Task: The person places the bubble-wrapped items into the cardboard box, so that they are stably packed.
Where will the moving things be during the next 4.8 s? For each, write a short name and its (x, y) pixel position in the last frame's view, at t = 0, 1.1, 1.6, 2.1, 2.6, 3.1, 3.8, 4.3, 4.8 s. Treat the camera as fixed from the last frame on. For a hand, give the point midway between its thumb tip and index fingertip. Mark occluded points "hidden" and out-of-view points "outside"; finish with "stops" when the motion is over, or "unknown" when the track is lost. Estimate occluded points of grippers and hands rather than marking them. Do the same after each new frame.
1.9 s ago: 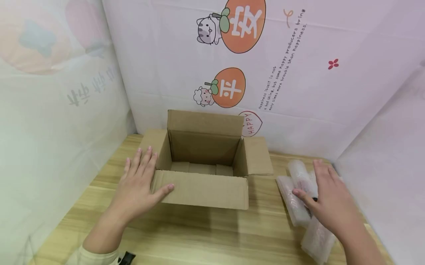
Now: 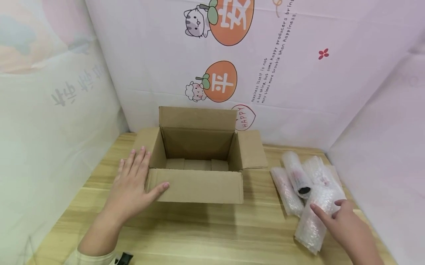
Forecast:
bubble-wrapped pale pink item: (317, 217) (323, 207) (323, 190) (312, 167) (287, 147) (258, 136) (222, 130) (201, 136) (194, 149)
right hand: (332, 204) (331, 196) (327, 180) (314, 157) (288, 142) (254, 135) (219, 129) (199, 135) (191, 147)

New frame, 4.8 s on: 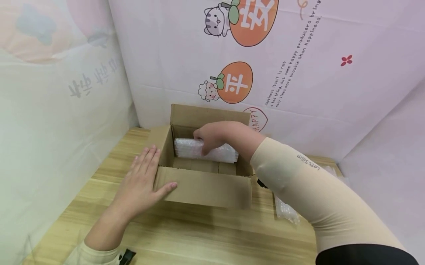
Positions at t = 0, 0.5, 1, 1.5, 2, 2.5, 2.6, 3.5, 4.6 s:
bubble-wrapped pale pink item: (206, 150) (202, 159) (208, 168) hidden hidden hidden hidden hidden hidden
right hand: (202, 148) (200, 157) (198, 165) (204, 152) (226, 133) (258, 126) (265, 128) (336, 143) (347, 176)

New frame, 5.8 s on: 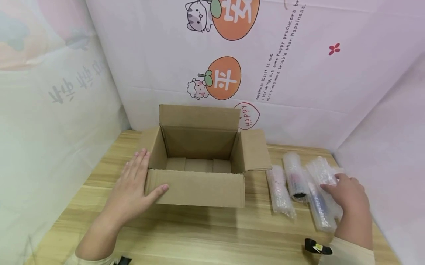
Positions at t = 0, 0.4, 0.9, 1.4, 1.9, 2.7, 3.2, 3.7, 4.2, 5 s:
bubble-wrapped white item with red print: (327, 183) (329, 178) (327, 169) (321, 161) (316, 155) (297, 139) (277, 127) (252, 121) (228, 123) (206, 134)
right hand: (334, 180) (336, 174) (333, 164) (328, 158) (325, 155) (309, 143) (286, 132) (258, 124) (236, 122) (207, 132)

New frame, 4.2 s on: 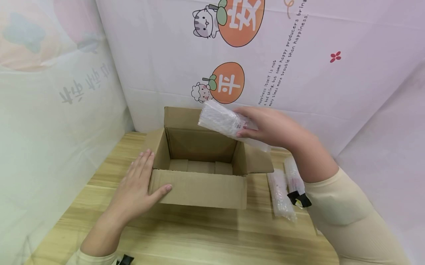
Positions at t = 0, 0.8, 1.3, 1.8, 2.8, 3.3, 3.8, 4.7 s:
bubble-wrapped white item with red print: (232, 126) (211, 136) (199, 142) (199, 154) (204, 167) stops
right hand: (239, 125) (211, 134) (200, 142) (200, 153) (196, 142) (215, 131) (239, 135) (299, 149)

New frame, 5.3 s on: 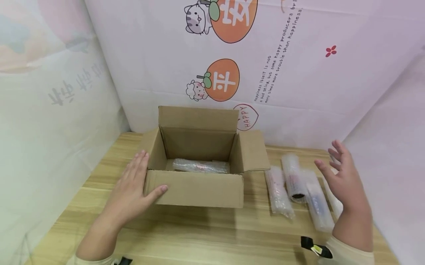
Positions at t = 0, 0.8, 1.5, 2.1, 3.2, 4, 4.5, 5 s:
thick bubble-wrapped white roll: (335, 205) (335, 205) (340, 201) (343, 196) (333, 169) (315, 152) (305, 133) (288, 115)
right hand: (332, 151) (353, 178) (344, 192) (348, 188) (331, 164) (320, 149) (310, 134) (296, 115)

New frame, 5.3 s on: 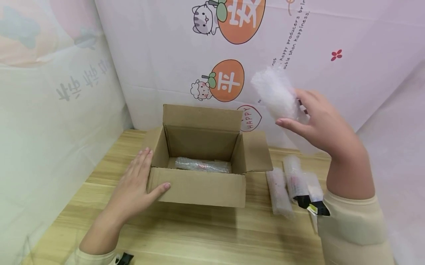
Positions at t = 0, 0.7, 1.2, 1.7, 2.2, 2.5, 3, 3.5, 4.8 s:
thick bubble-wrapped white roll: (282, 105) (233, 96) (214, 113) (206, 125) (202, 138) (201, 155) (205, 154) stops
right hand: (287, 109) (238, 101) (212, 112) (202, 123) (200, 138) (199, 140) (206, 136) (221, 126) (280, 130)

